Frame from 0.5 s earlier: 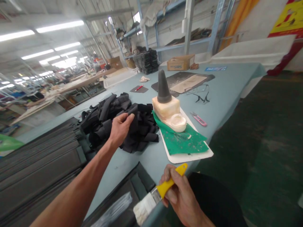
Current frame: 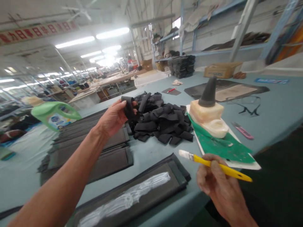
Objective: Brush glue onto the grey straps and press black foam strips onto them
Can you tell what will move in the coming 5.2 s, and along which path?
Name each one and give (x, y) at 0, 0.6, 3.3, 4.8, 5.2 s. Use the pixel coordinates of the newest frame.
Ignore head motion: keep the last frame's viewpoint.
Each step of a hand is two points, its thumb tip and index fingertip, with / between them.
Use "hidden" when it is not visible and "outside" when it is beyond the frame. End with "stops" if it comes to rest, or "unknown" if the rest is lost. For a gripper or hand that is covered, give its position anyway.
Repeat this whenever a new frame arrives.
yellow-handled glue brush: (212, 165) (115, 159) (178, 170) (178, 163) (171, 160)
black foam strip: (130, 109) (99, 186) (131, 192) (124, 202) (125, 202)
left hand: (131, 102)/(130, 102) (88, 193)/(110, 173) unknown
right hand: (211, 159)/(201, 159) (99, 166)/(121, 159) (168, 177)/(168, 186) (168, 171)/(169, 173) (167, 177)/(164, 180)

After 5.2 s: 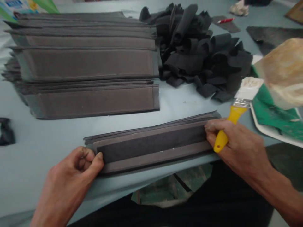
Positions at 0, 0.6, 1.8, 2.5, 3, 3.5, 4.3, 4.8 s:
yellow-handled glue brush: (235, 114) (227, 115) (212, 143) (222, 147) (219, 143) outside (256, 148) (272, 151)
black foam strip: (152, 144) (158, 139) (152, 142) (154, 147) (154, 147) (154, 147) hidden hidden
grey strap: (96, 101) (96, 101) (96, 101) (96, 101) (96, 99) (116, 121) (157, 142) (154, 142)
right hand: (212, 131)/(205, 133) (210, 128)/(204, 128) (190, 154)/(195, 147) (193, 155)/(198, 149) (191, 151)/(196, 146) (244, 149)/(268, 146) (224, 147)/(235, 143) (241, 153)/(249, 147)

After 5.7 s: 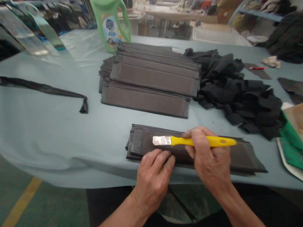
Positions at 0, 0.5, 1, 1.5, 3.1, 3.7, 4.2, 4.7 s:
yellow-handled glue brush: (192, 141) (185, 141) (240, 145) outside outside outside outside outside
black foam strip: hidden hidden hidden hidden hidden (270, 120) outside outside
left hand: (170, 165)/(175, 158) (168, 164)/(175, 157) (166, 160)/(174, 154) (160, 162)/(168, 154) (208, 130)/(199, 123) (272, 129)/(276, 122) outside/(292, 86) outside
right hand: (191, 127)/(185, 142) (179, 129)/(173, 141) (238, 132)/(229, 146) outside outside outside outside outside

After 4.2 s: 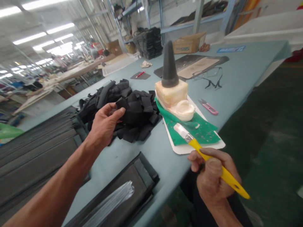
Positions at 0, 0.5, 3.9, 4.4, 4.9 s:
yellow-handled glue brush: (207, 158) (164, 177) (145, 172) (145, 170) (143, 168)
black foam strip: (124, 110) (22, 153) outside outside outside
left hand: (126, 110)/(121, 110) (24, 141)/(21, 118) unknown
right hand: (209, 157)/(199, 153) (141, 173)/(138, 165) (136, 180)/(138, 186) (136, 179)/(140, 181) (130, 184)/(147, 177)

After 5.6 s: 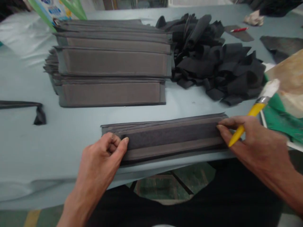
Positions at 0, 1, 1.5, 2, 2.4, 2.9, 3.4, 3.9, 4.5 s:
yellow-handled glue brush: (253, 112) hidden hidden (251, 118) (256, 114) (253, 113) (235, 142) (215, 139) (230, 136)
black foam strip: (172, 135) (175, 135) (174, 136) (174, 136) (169, 135) (174, 134) (160, 138) (161, 136) (168, 134)
left hand: (127, 139)/(118, 151) (119, 148)/(123, 142) (126, 158)/(125, 149) (127, 147)/(121, 154) (126, 142)/(115, 152) (164, 155)/(156, 131) (187, 158)/(182, 131) (170, 160)/(165, 133) (152, 162)/(143, 135)

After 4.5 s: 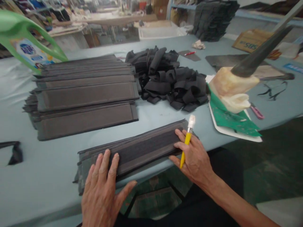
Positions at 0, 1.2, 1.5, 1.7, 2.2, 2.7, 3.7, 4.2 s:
yellow-handled glue brush: (187, 140) (164, 148) (167, 148) (170, 148) (227, 142) (214, 141) (177, 135) hidden
grey strap: (89, 121) (89, 125) (81, 125) (79, 114) (140, 147) (147, 146) (131, 153) (141, 151)
left hand: (131, 177)/(117, 154) (97, 130)/(86, 115) (82, 122)/(78, 118) (72, 111)/(72, 113) (142, 127)/(133, 137) (149, 151)/(140, 126) (139, 166)/(139, 150) (140, 181)/(137, 163)
right hand: (171, 153)/(175, 147) (151, 158)/(152, 154) (152, 159)/(153, 155) (154, 158)/(156, 155) (201, 147)/(207, 143) (194, 145)/(200, 143) (164, 153)/(167, 146) unknown

